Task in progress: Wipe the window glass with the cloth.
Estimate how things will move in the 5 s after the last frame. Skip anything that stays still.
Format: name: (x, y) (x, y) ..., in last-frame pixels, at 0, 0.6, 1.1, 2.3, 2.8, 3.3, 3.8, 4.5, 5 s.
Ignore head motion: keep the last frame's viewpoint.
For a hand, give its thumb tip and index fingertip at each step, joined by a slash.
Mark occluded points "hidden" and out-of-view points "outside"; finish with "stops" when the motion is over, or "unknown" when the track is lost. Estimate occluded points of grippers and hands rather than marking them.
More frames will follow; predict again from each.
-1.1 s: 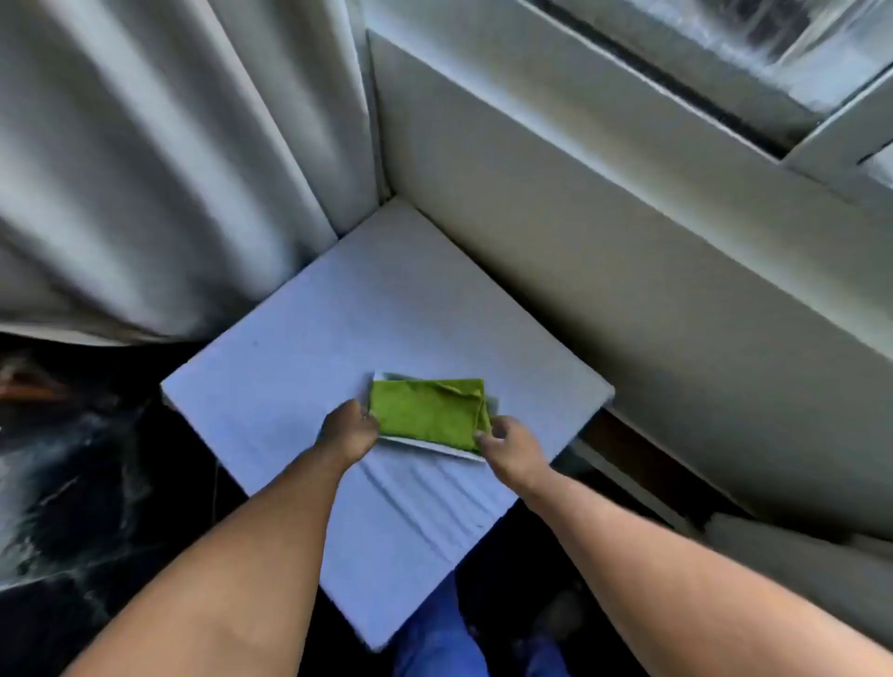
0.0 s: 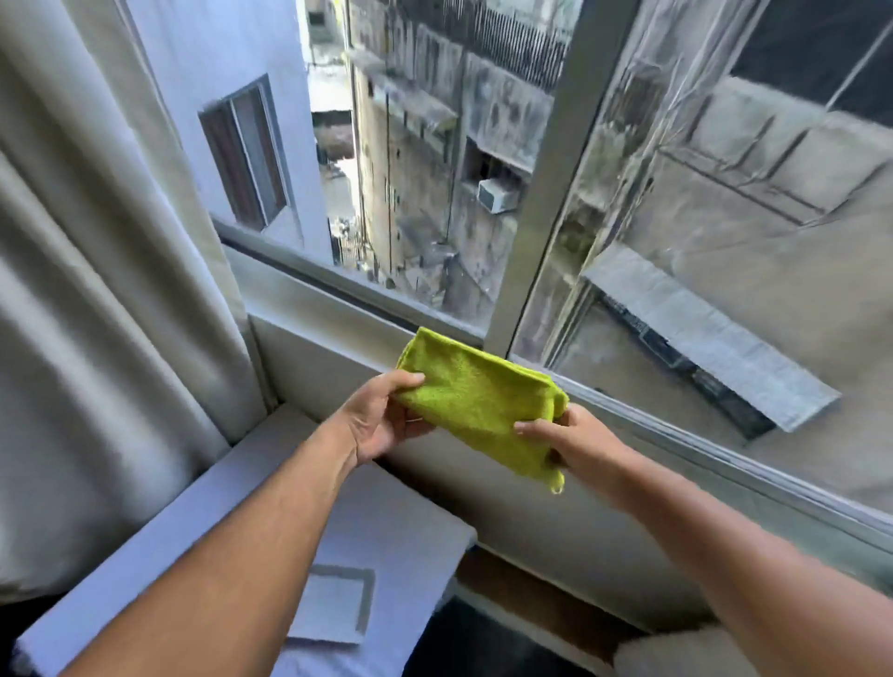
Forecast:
folded green cloth: (483, 401) outside outside outside outside hidden outside outside outside
left hand: (427, 384)/(434, 380) outside unknown

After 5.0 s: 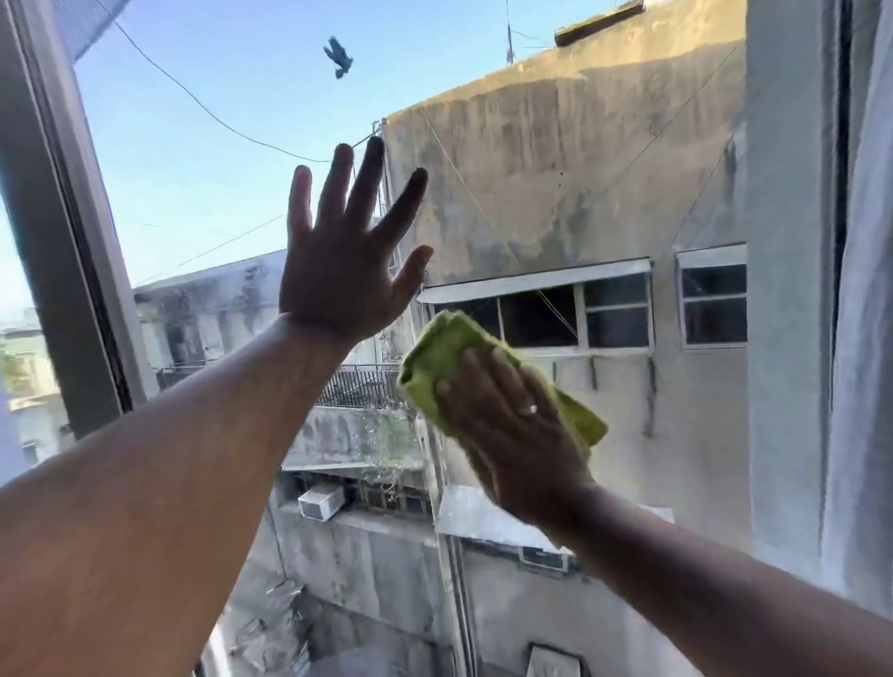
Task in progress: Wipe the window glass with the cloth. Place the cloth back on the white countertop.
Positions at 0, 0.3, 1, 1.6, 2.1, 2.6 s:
folded green cloth: (495, 401) (532, 412) (753, 211) (432, 451) (209, 644) hidden
left hand: (424, 246)/(411, 173) (422, 245)/(410, 172) (422, 242)/(410, 173) (382, 439)/(326, 411) (103, 619)/(128, 571) unknown
right hand: (464, 428)/(446, 374) (505, 424)/(475, 379) (736, 189)/(754, 137) (428, 484)/(384, 439) (292, 638)/(313, 566) outside

